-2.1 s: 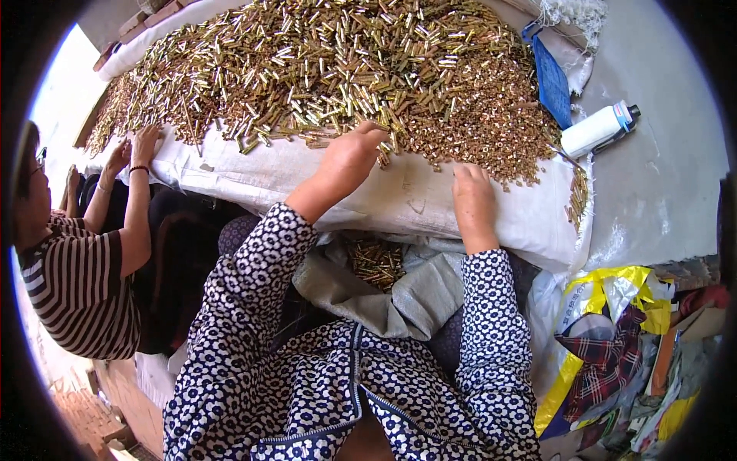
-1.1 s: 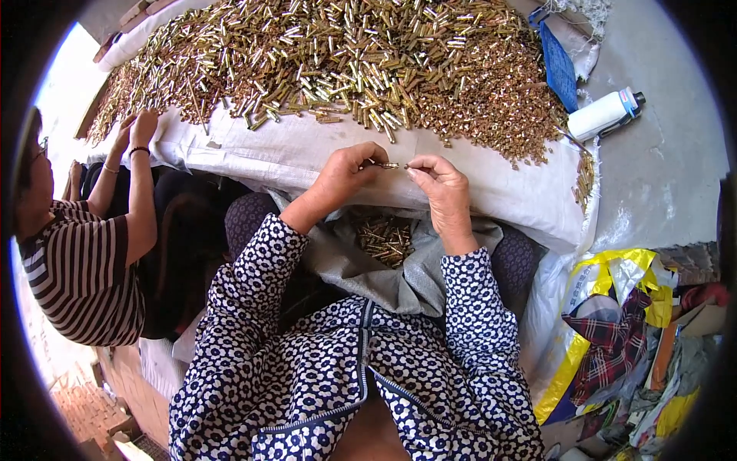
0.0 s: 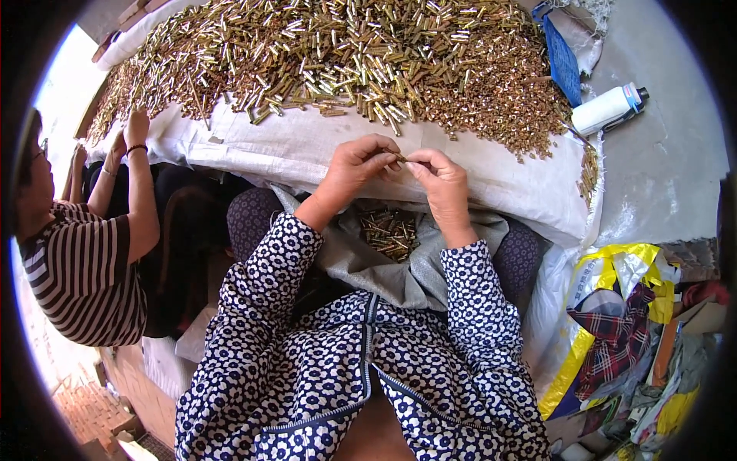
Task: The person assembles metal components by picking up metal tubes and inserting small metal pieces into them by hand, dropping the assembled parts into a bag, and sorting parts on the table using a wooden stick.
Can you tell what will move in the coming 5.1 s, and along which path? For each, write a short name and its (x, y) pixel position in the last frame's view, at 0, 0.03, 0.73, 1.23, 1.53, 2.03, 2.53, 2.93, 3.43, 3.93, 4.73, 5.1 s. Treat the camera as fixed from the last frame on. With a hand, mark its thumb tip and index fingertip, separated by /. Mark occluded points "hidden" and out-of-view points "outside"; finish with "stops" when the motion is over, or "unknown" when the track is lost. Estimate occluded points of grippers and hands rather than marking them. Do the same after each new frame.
brass metal tube: hidden hidden hidden (396, 137) (398, 157) (399, 161) hidden hidden hidden hidden hidden hidden
left hand: (392, 160)/(395, 152) (394, 164)/(398, 155) (379, 136)/(387, 132) (389, 139)/(391, 134) (393, 161)/(392, 156) (392, 160)/(395, 157) (413, 172)/(416, 167) (417, 167)/(420, 164) (405, 172)/(403, 173) (373, 121)/(377, 119) (388, 166)/(390, 158) (391, 165)/(391, 162)
right hand: (410, 167)/(409, 161) (410, 168)/(409, 162) (451, 141)/(448, 133) (431, 154)/(431, 149) (416, 162)/(416, 156) (413, 165)/(411, 161) (436, 157)/(435, 150) (448, 135)/(450, 129) (440, 144)/(441, 140) (445, 151)/(443, 143) (408, 166)/(408, 163) (411, 167)/(408, 163)

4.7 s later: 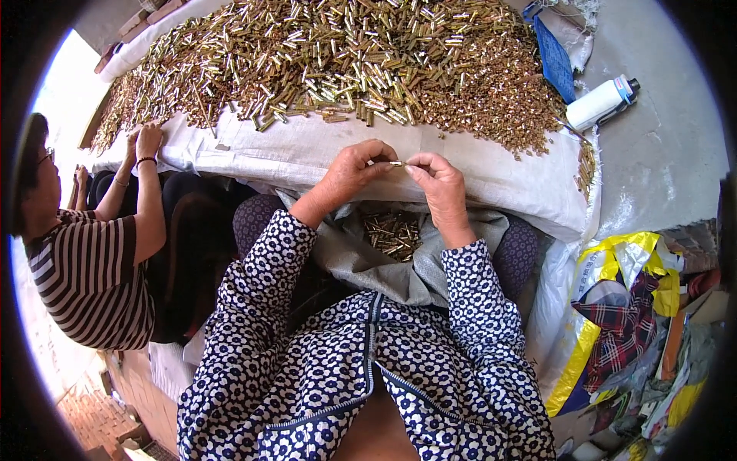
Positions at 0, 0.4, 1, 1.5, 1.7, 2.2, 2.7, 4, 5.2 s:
brass metal tube: hidden hidden hidden hidden hidden hidden (382, 146) (397, 161) hidden
left hand: (389, 168)/(390, 161) (392, 167)/(391, 165) (391, 155)/(391, 160) (408, 176)/(412, 169) (409, 173)/(412, 167) (378, 120)/(382, 118) (375, 146)/(376, 141) (390, 164)/(392, 161) (403, 163)/(403, 159)
right hand: (408, 168)/(408, 165) (411, 169)/(408, 165) (409, 169)/(410, 164) (433, 164)/(432, 152) (439, 144)/(442, 132) (439, 143)/(437, 138) (438, 153)/(437, 147) (414, 163)/(414, 157) (420, 167)/(420, 164)

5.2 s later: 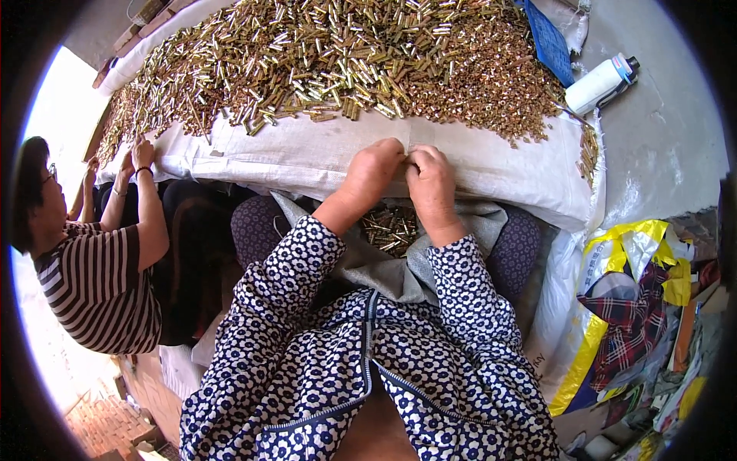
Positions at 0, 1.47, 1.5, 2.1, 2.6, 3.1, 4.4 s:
brass metal tube: hidden (380, 131) (377, 131) (398, 150) (401, 149) hidden hidden
left hand: (396, 158)/(395, 154) (389, 136)/(388, 128) (388, 136)/(386, 131) (386, 141)/(387, 144) (389, 142)/(389, 145) (414, 167)/(409, 159) (376, 142)/(376, 135)
right hand: (413, 161)/(414, 158) (448, 144)/(447, 142) (444, 146)/(442, 143) (413, 157)/(412, 151) (413, 158)/(416, 153) (495, 149)/(500, 138) (435, 145)/(436, 140)

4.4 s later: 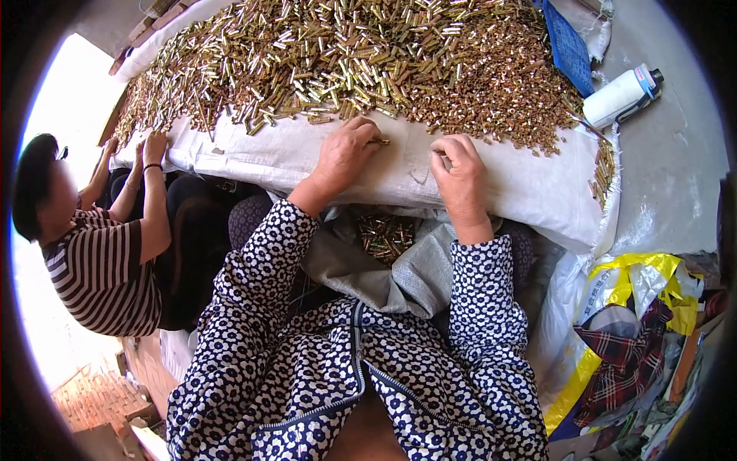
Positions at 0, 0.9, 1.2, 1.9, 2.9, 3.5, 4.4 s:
brass metal tube: (381, 141) (395, 162) hidden hidden hidden hidden hidden
left hand: (377, 146)/(377, 138) (387, 164)/(388, 161) (398, 169)/(399, 164) (380, 121)/(385, 118) (382, 160)/(380, 154) (389, 168)/(390, 162) (414, 172)/(416, 169)
right hand: (437, 153)/(438, 147) (406, 170)/(407, 165) (415, 174)/(412, 171) (450, 150)/(447, 147) (439, 162)/(435, 157) (410, 168)/(410, 158) (450, 152)/(449, 145)

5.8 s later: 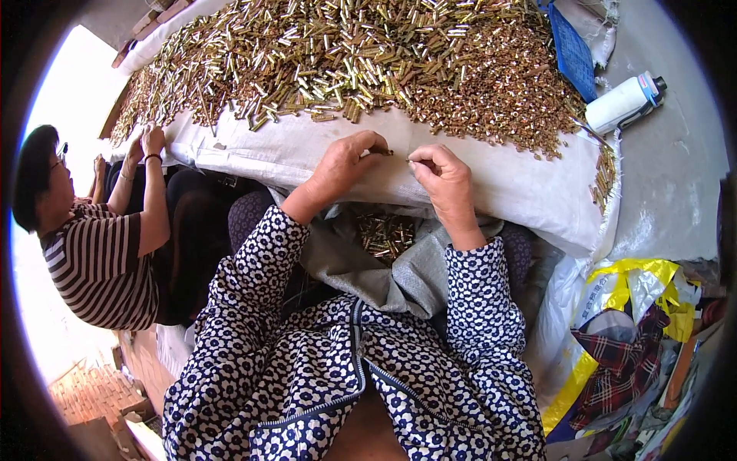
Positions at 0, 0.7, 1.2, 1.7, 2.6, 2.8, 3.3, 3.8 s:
brass metal tube: hidden hidden hidden hidden (376, 143) (375, 152) (381, 163) hidden
left hand: (379, 160)/(382, 151) (384, 169)/(386, 164) (402, 175)/(405, 168) (378, 128)/(381, 129) (372, 146)/(370, 142) (373, 160)/(374, 154) (380, 167)/(379, 163) (397, 173)/(396, 165)
right hand: (413, 165)/(413, 159) (404, 169)/(404, 165) (424, 170)/(421, 165) (457, 145)/(458, 137) (414, 161)/(413, 157) (404, 163)/(402, 158) (397, 167)/(396, 163) (415, 174)/(409, 166)

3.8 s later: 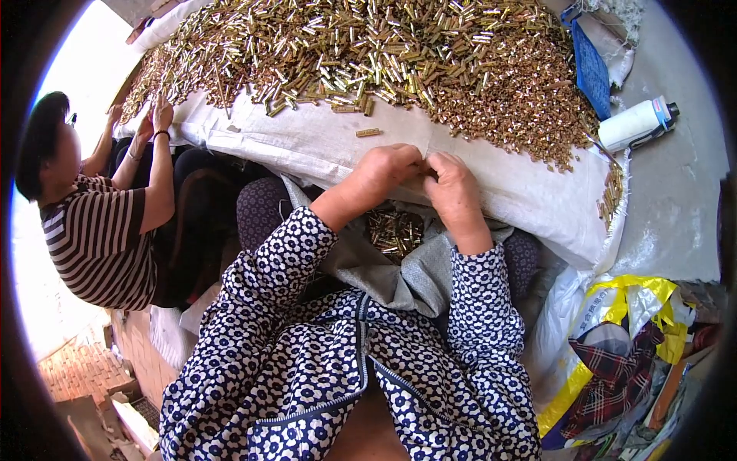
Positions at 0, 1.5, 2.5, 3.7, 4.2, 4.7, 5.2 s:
left hand: (416, 171)/(416, 164) (401, 148)/(397, 146) (395, 145)/(397, 151) (404, 155)/(406, 155) (416, 170)/(417, 163) (421, 164)/(420, 157) (392, 145)/(394, 153)
right hand: (433, 174)/(429, 166) (464, 153)/(462, 145) (416, 164)/(419, 161) (423, 162)/(424, 161) (437, 169)/(435, 161) (465, 154)/(464, 150) (463, 159)/(461, 155)

